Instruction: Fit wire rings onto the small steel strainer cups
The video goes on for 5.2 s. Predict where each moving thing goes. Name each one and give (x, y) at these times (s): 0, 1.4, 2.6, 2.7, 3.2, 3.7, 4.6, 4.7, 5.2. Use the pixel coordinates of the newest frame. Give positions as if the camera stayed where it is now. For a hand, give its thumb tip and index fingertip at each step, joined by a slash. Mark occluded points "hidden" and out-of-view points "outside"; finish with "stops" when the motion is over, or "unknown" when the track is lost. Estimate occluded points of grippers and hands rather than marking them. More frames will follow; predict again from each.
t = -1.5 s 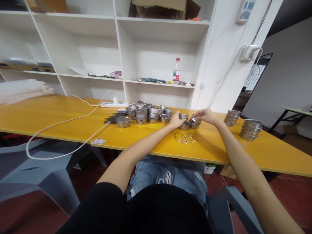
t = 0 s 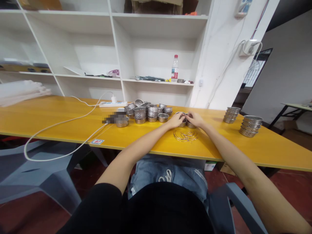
thin wire ring: hidden hidden (194, 141) (194, 141) (195, 141) (193, 139) (188, 111) stops
left hand: (184, 117)/(186, 117) (182, 115)/(178, 115) (183, 114)/(178, 113) (183, 115)/(178, 114) (184, 119)/(179, 114) (185, 118)/(179, 115) (189, 112)/(189, 115) (189, 115)/(189, 116) (186, 115)/(185, 118)
right hand: (185, 116)/(188, 118) (185, 137)/(189, 135) (190, 136)/(194, 133) (191, 138)/(195, 135) (193, 140)/(202, 136) (193, 140)/(199, 134) (191, 111)/(192, 111) (189, 111)/(190, 110) (193, 107)/(195, 108)

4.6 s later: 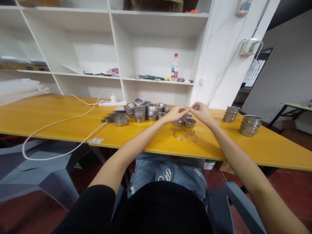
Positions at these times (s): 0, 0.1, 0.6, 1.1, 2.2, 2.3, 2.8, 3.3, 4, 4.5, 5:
thin wire ring: (188, 110) (188, 110) (188, 109) (188, 108) (186, 108) (186, 108) (185, 110) (188, 109) (179, 112) (179, 116) (178, 116)
left hand: (189, 111)/(189, 114) (189, 114)/(189, 115) (186, 114)/(185, 117) (183, 113)/(183, 115) (183, 115)/(183, 116) (183, 115)/(183, 116) (182, 118)/(182, 119) (187, 120)/(179, 115) (176, 127)/(175, 111) (178, 126)/(177, 112) (179, 127)/(178, 113)
right hand: (191, 110)/(192, 110) (189, 110)/(190, 110) (194, 107)/(195, 107) (191, 106)/(193, 106) (186, 109)/(187, 106) (186, 109)/(187, 106) (186, 111)/(182, 108) (190, 109)/(186, 108) (180, 110)/(177, 109) (180, 113)/(177, 112) (179, 115)/(175, 115)

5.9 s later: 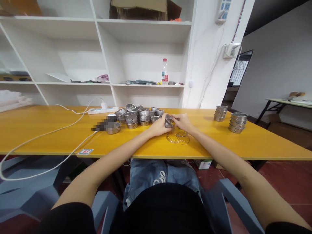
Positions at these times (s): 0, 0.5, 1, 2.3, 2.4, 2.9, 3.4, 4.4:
right hand: (172, 118)/(168, 119) (171, 118)/(167, 119) (172, 119)/(167, 119) (173, 121)/(168, 119) (172, 122)/(168, 119) (171, 119)/(168, 119) (169, 119)/(168, 121) (166, 121)/(171, 126)

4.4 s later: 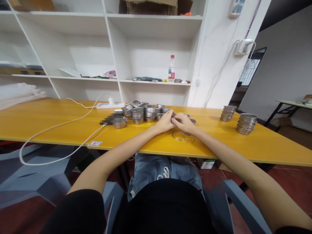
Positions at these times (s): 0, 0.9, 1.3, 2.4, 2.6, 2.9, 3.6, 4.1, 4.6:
small steel strainer cup: (174, 119) (165, 113) (162, 114) stops
thin wire ring: hidden hidden hidden (186, 135) (186, 135) (187, 128) (186, 127) (185, 126) (180, 119)
left hand: (175, 124)/(175, 117) (170, 116)/(166, 113) (166, 115)/(166, 113) (177, 124)/(170, 125) (177, 124)/(170, 125) (177, 125)/(173, 118) (177, 126)/(173, 117) (177, 126)/(174, 116) (179, 128)/(176, 114)
right hand: (172, 120)/(176, 125) (177, 116)/(180, 120) (181, 117)/(180, 118) (185, 136)/(187, 135) (185, 136)/(187, 134) (184, 125)/(186, 124) (184, 126)/(184, 125) (181, 123)/(185, 123) (178, 113)/(180, 116)

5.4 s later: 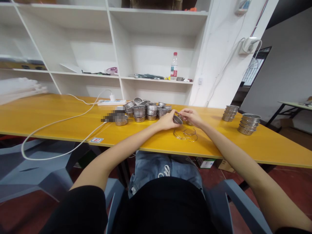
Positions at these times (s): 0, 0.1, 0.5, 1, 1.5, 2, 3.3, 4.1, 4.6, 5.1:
left hand: (181, 126)/(179, 114) (182, 126)/(179, 114) (182, 127)/(179, 114) (182, 127)/(177, 118) (182, 125)/(175, 116) (182, 125)/(175, 117) (182, 126)/(175, 117) (182, 123)/(176, 113) (182, 124)/(178, 112) (181, 120)/(179, 112)
right hand: (179, 113)/(180, 115) (179, 113)/(180, 115) (180, 114)/(180, 116) (178, 114)/(181, 117) (177, 117)/(181, 120) (177, 119)/(180, 121) (177, 119)/(181, 122) (177, 117)/(177, 118) (176, 116)/(175, 115) (178, 111)/(178, 117)

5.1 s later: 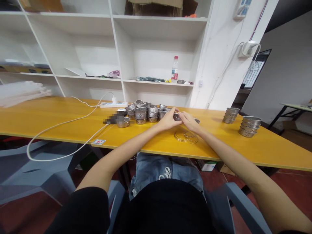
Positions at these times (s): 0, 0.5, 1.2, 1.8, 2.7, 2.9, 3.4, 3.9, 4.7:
small steel strainer cup: (177, 117) (168, 106) (164, 109) stops
thin wire ring: hidden hidden (188, 136) (189, 137) (189, 119) (188, 122) (189, 122) (186, 116) (183, 118)
left hand: (182, 122)/(179, 114) (172, 110)/(170, 106) (176, 114)/(177, 111) (177, 125)/(184, 117) (184, 128)/(179, 120) (185, 129)/(181, 119) (184, 129)/(181, 119) (182, 128)/(180, 116) (184, 129)/(182, 117)
right hand: (178, 113)/(179, 119) (181, 111)/(182, 114) (186, 135)/(188, 133) (189, 138)/(192, 137) (186, 116)/(188, 116) (185, 120)/(187, 121) (187, 120)/(189, 120) (185, 114)/(186, 112) (183, 114)/(183, 116)

